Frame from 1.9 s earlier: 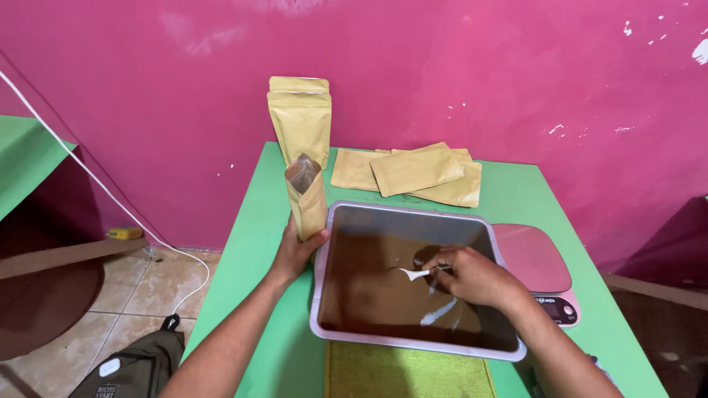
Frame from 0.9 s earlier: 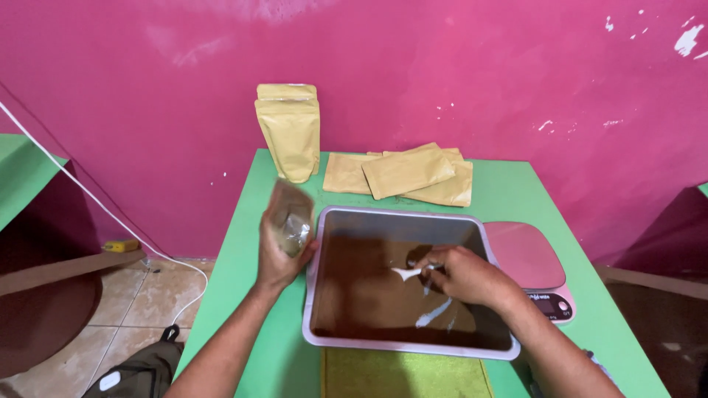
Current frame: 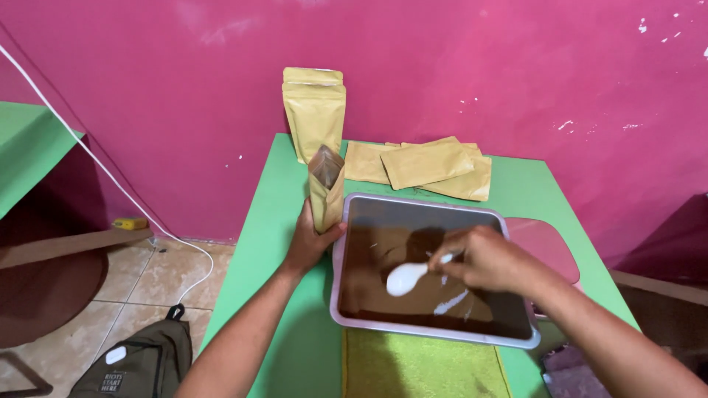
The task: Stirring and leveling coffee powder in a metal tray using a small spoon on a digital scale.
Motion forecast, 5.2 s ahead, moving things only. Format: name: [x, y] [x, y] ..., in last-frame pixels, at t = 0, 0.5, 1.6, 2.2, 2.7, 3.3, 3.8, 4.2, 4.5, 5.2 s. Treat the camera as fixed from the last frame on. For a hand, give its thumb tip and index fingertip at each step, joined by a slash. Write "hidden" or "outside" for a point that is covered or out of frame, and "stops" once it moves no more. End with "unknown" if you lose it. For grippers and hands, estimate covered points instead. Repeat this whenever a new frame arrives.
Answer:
small white plastic spoon: [416, 273] [377, 293] [425, 225] [450, 226] [392, 270] [401, 285] [454, 257] [457, 260] [453, 235] [457, 227]
right hand: [440, 270]/[433, 268] [384, 295]/[387, 286] [438, 228]/[445, 222] [471, 227]/[472, 223] [418, 271]/[411, 267] [439, 295]/[445, 296] [462, 261]/[466, 256] [480, 264]/[464, 258] [478, 235]/[470, 232] [477, 216]/[474, 201]

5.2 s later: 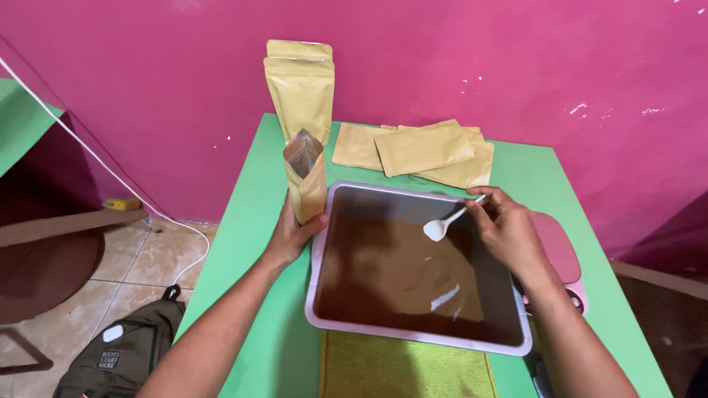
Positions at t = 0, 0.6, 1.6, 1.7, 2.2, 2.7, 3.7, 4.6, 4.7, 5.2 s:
small white plastic spoon: [449, 220] [424, 276] [467, 226] [472, 230] [448, 277] [422, 272] [434, 224] [425, 268] [426, 264] [450, 227]
left hand: [333, 218]/[315, 174] [332, 216]/[315, 175] [331, 216]/[316, 178] [331, 215]/[315, 179] [331, 216]/[314, 174] [330, 216]/[314, 173] [331, 216]/[312, 174] [323, 220]/[302, 183] [324, 218]/[307, 182] [328, 214]/[316, 177]
right hand: [472, 209]/[469, 193] [432, 261]/[424, 264] [475, 219]/[469, 213] [482, 222]/[470, 213] [461, 249]/[447, 243] [432, 261]/[423, 254] [452, 216]/[446, 202] [426, 257]/[445, 272] [430, 250]/[445, 269] [473, 210]/[479, 233]

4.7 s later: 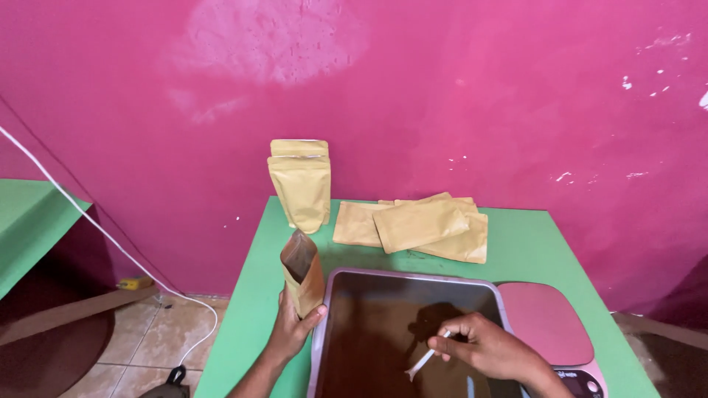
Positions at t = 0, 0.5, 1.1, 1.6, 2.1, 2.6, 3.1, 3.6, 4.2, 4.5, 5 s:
small white plastic spoon: [426, 357] [446, 317] [430, 376] [451, 317] [441, 327] [425, 383] [452, 305] [420, 323] [430, 320] [418, 356] [448, 371]
right hand: [428, 341]/[446, 362] [466, 299]/[475, 323] [441, 356]/[439, 377] [472, 302]/[474, 305] [472, 316]/[461, 324] [435, 365]/[438, 388] [491, 309]/[486, 311] [447, 334]/[443, 340] [480, 327]/[472, 326] [457, 357]/[459, 363] [470, 359]/[485, 369]

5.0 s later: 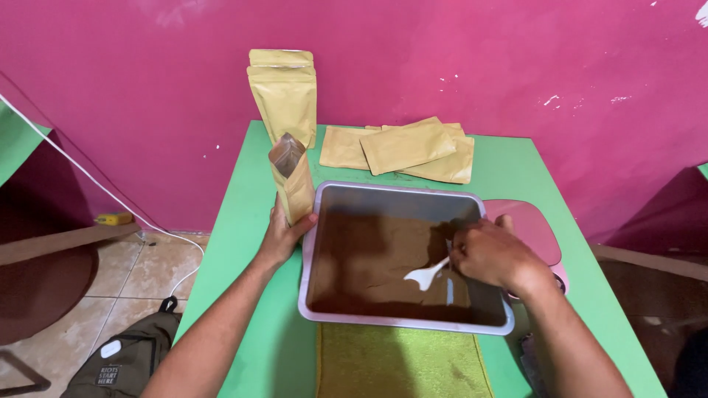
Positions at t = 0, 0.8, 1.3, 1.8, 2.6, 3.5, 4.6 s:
small white plastic spoon: [433, 271] [394, 234] [401, 220] [385, 253] [417, 245] [391, 254] [406, 235]
right hand: [454, 259]/[466, 267] [429, 237]/[429, 237] [430, 231]/[432, 232] [416, 253]/[412, 258] [457, 246]/[451, 244] [429, 257]/[424, 259] [432, 229]/[432, 225]

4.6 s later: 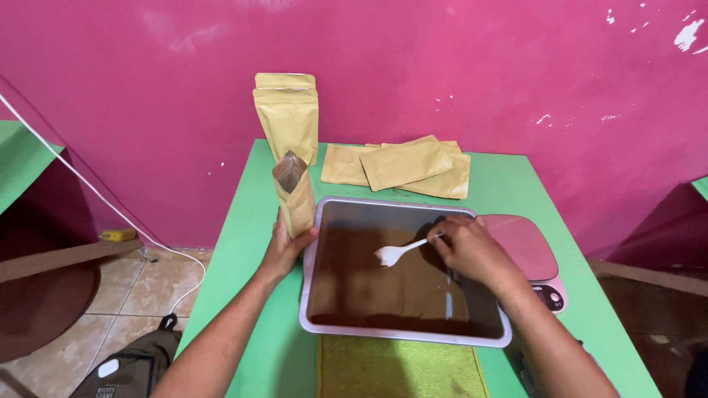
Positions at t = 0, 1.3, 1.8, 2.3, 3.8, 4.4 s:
open kraft paper pouch: [294, 197] [301, 171] [302, 170] [303, 170] [303, 171] [310, 154]
small white plastic spoon: [405, 249] [402, 254] [403, 254] [403, 254] [405, 254] [442, 247]
left hand: [323, 231]/[304, 196] [322, 198]/[306, 181] [323, 199]/[311, 179] [322, 200]/[310, 179] [322, 200]/[309, 180] [325, 186]/[294, 144]
right hand: [430, 243]/[429, 239] [426, 249]/[429, 247] [424, 248]/[430, 246] [425, 249]/[430, 248] [422, 251]/[432, 252] [478, 256]/[471, 249]

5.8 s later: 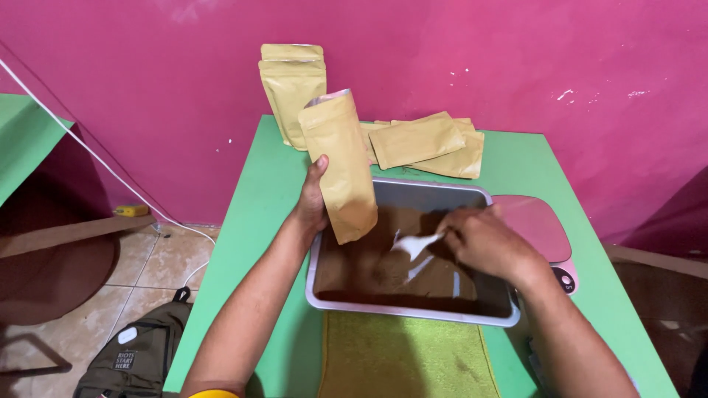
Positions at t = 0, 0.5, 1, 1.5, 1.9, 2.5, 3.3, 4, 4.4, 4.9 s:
small white plastic spoon: [420, 242] [424, 215] [428, 209] [441, 239] [424, 249] [449, 253] [429, 223] [415, 272] [415, 271] [413, 228]
left hand: [326, 151]/[356, 145] [322, 150]/[352, 143] [323, 147]/[350, 143] [323, 142]/[347, 142] [322, 143]/[346, 141] [329, 139]/[350, 140] [336, 135]/[316, 134] [332, 137]/[320, 138] [334, 136]/[324, 138] [334, 136]/[326, 137]
right hand: [443, 237]/[439, 234] [451, 219]/[446, 217] [458, 217]/[457, 216] [462, 235]/[465, 238] [438, 244]/[436, 244] [464, 249]/[469, 248] [459, 224]/[452, 221] [420, 267]/[417, 273] [423, 265]/[417, 271] [451, 231]/[438, 230]

